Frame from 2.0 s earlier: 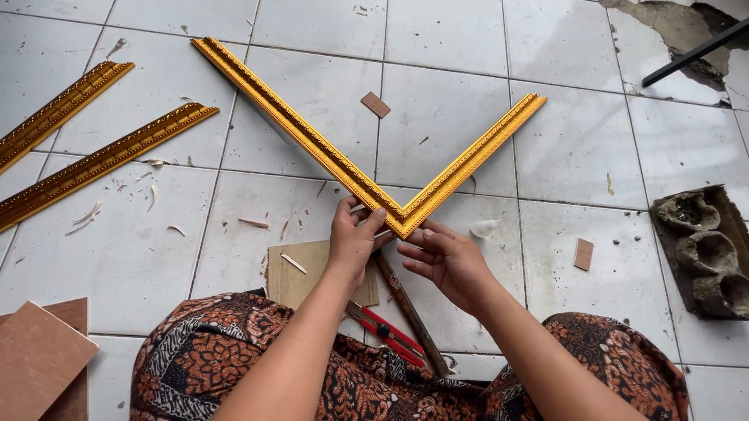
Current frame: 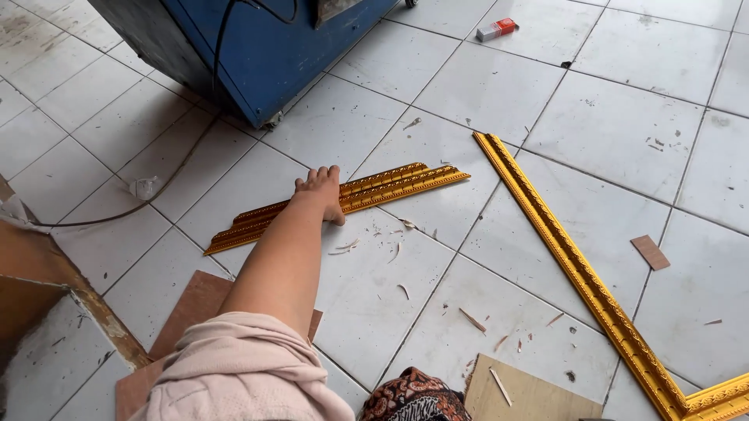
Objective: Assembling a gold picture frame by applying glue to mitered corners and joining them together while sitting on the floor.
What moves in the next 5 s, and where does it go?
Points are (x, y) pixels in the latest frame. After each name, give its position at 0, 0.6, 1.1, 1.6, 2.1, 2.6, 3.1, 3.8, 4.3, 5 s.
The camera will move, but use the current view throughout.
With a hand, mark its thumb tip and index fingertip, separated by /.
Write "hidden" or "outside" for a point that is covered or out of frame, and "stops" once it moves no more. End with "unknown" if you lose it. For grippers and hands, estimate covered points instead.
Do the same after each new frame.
long gold molding strip: (349, 203) (456, 268) outside (617, 388) (595, 316) (595, 316) (592, 300) (595, 287) (574, 277) (585, 279)
short gold molding strip: (345, 188) (466, 261) outside outside outside outside outside outside outside outside
left hand: (336, 222)/(333, 176) (425, 245)/(440, 247) (630, 372)/(689, 377) (590, 360)/(645, 363) (621, 322)/(688, 317) outside/(729, 313) (631, 353)/(636, 340) (630, 407)/(649, 381) (620, 406)/(636, 379) (637, 419)/(655, 394)

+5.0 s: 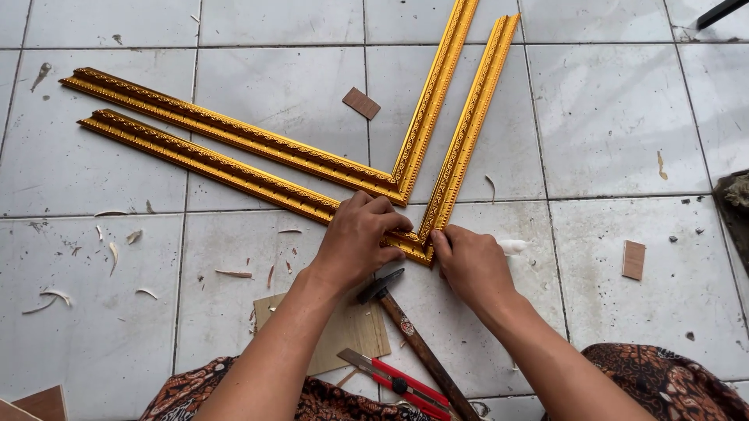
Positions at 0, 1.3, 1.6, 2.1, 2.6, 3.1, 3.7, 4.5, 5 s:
long gold molding strip: (252, 181) (253, 181) (253, 181) (241, 187) stops
small white glue bottle: (511, 247) (511, 247) (511, 247) (511, 247) (511, 247) (511, 247) (511, 247) (444, 291) (439, 292)
left hand: (403, 258)/(407, 230) (409, 253)/(411, 216) (408, 252)/(414, 217) (409, 251)/(423, 230) (413, 252)/(428, 233) (411, 250)/(430, 233) (417, 240)/(436, 242) stops
right hand: (441, 230)/(443, 253) (434, 228)/(437, 251) (433, 229)/(436, 252) (433, 257)/(437, 266) (486, 281)/(482, 274) (450, 275)/(450, 251) (506, 274)/(526, 260) (444, 302)/(456, 305) (439, 304)/(451, 308)

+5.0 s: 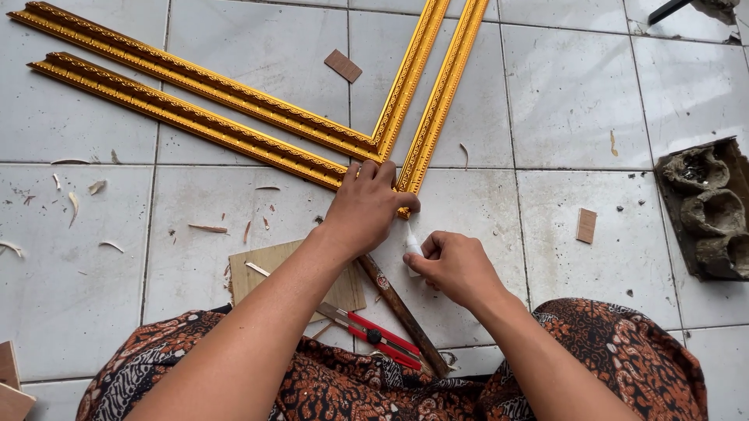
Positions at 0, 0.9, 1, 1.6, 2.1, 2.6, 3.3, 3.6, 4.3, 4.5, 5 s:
small white glue bottle: (413, 248) (414, 248) (413, 248) (415, 248) (415, 248) (471, 208) (479, 198) stops
left hand: (394, 207)/(410, 204) (394, 210)/(411, 204) (394, 210)/(411, 204) (394, 209)/(411, 204) (394, 210)/(410, 204) (393, 211)/(410, 206) (396, 209)/(412, 206) (393, 204)/(413, 207) (403, 213)/(407, 214) (403, 218)/(412, 204) (365, 206)/(385, 180)
right hand: (413, 260)/(424, 265) (413, 259)/(425, 264) (414, 258)/(425, 264) (416, 255)/(426, 264) (415, 255)/(427, 263) (459, 218)/(471, 213) (406, 229)/(421, 219) (427, 232)/(425, 220) (432, 225)/(434, 208) (434, 223)/(436, 207) (439, 223)/(441, 206)

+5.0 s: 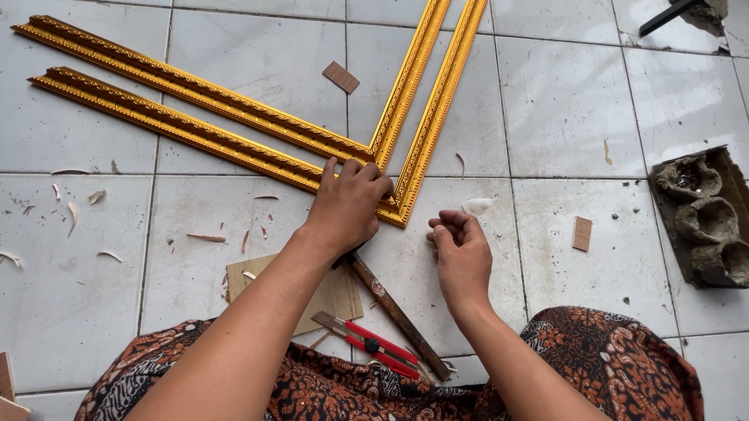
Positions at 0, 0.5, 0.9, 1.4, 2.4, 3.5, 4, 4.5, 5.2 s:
long gold molding strip: (214, 143) (224, 128) (233, 117) (236, 115) (235, 160) (242, 86) (295, 94) (291, 93) (289, 65)
short gold molding strip: (442, 101) (448, 110) (454, 116) (457, 116) (474, 179) (625, 250) (622, 313) (614, 358) (528, 345)
left hand: (366, 215)/(386, 189) (365, 204)/(392, 186) (370, 206)/(397, 187) (369, 204)/(396, 180) (348, 243)/(333, 223) (397, 295)/(361, 221) (402, 274)/(390, 231) (397, 261)/(384, 226) (359, 238)/(352, 196)
right hand: (439, 231)/(441, 215) (435, 230)/(436, 215) (431, 228)/(433, 212) (425, 226)/(428, 208) (411, 235)/(399, 239) (403, 270)/(403, 237) (395, 275)/(396, 243) (391, 277)/(392, 243) (474, 220)/(484, 192)

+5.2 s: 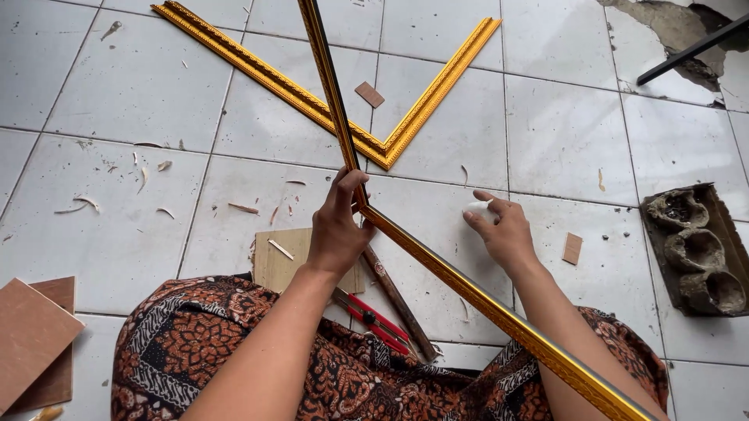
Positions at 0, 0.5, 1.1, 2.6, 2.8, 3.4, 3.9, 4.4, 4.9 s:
long gold molding strip: (328, 76) (355, 80) (408, 73) (399, 77) (399, 77) (362, 74) (296, 67) (335, 84) (351, 92)
short gold molding strip: (503, 318) (468, 316) (447, 326) (447, 324) (449, 324) (456, 321) (531, 287) (564, 170) (560, 165)
small white glue bottle: (479, 212) (447, 217) (429, 232) (423, 224) (426, 223) (483, 224) stops
left hand: (368, 219)/(364, 178) (370, 222)/(374, 185) (388, 225)/(399, 205) (390, 224)/(397, 204) (387, 222)/(396, 204) (380, 218)/(383, 191) (361, 211)/(349, 171) (415, 234)/(390, 177) (432, 247)/(401, 180)
right hand: (468, 218)/(480, 196) (445, 229)/(442, 214) (419, 240)/(423, 231) (408, 235)/(427, 249) (411, 230)/(425, 244) (478, 235)/(480, 217) (475, 248)/(480, 218) (436, 209)/(428, 196) (453, 205)/(440, 205)

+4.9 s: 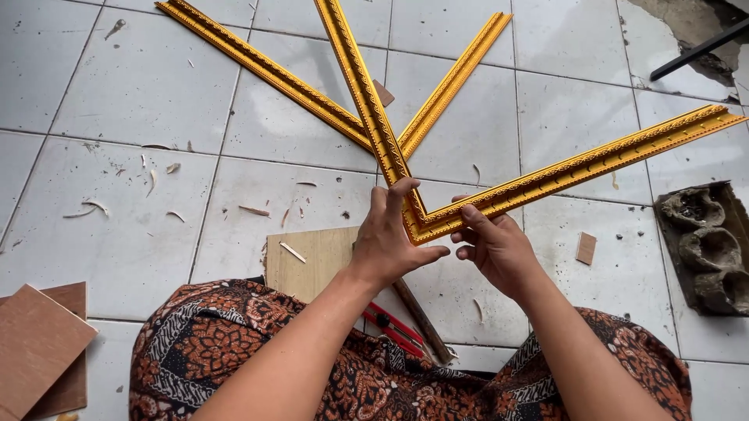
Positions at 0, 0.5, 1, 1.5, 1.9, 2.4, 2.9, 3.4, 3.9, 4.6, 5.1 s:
long gold molding strip: (364, 94) (380, 93) (383, 88) (374, 70) (396, 64) (390, 74) (390, 74) (390, 75) (391, 70) (422, 87) (410, 93)
short gold molding strip: (579, 167) (601, 166) (628, 127) (206, 58) (177, 108) (183, 124) (189, 130) (199, 140) (213, 149) (239, 59) (688, 145)
small white glue bottle: (493, 225) (493, 225) (493, 225) (493, 225) (424, 198) (391, 202) (390, 201) (396, 210) (427, 211) (503, 218) (503, 218)
left hand: (447, 251)/(415, 183) (429, 240)/(408, 179) (430, 227)/(438, 184) (361, 163)/(339, 134) (337, 172)/(314, 155) (332, 172)/(310, 160) (331, 174)/(308, 162) (331, 174)/(307, 165) (331, 173)/(308, 165) (392, 183)/(382, 160) (354, 216)/(346, 183)
right hand: (468, 207)/(454, 207) (469, 205)/(459, 208) (433, 213)/(434, 205) (495, 241)/(515, 209) (417, 204)/(421, 199) (384, 209)/(390, 203) (384, 210)/(390, 207) (390, 219)/(396, 216) (420, 215)/(427, 212) (422, 232)/(433, 192) (490, 214)/(487, 198)

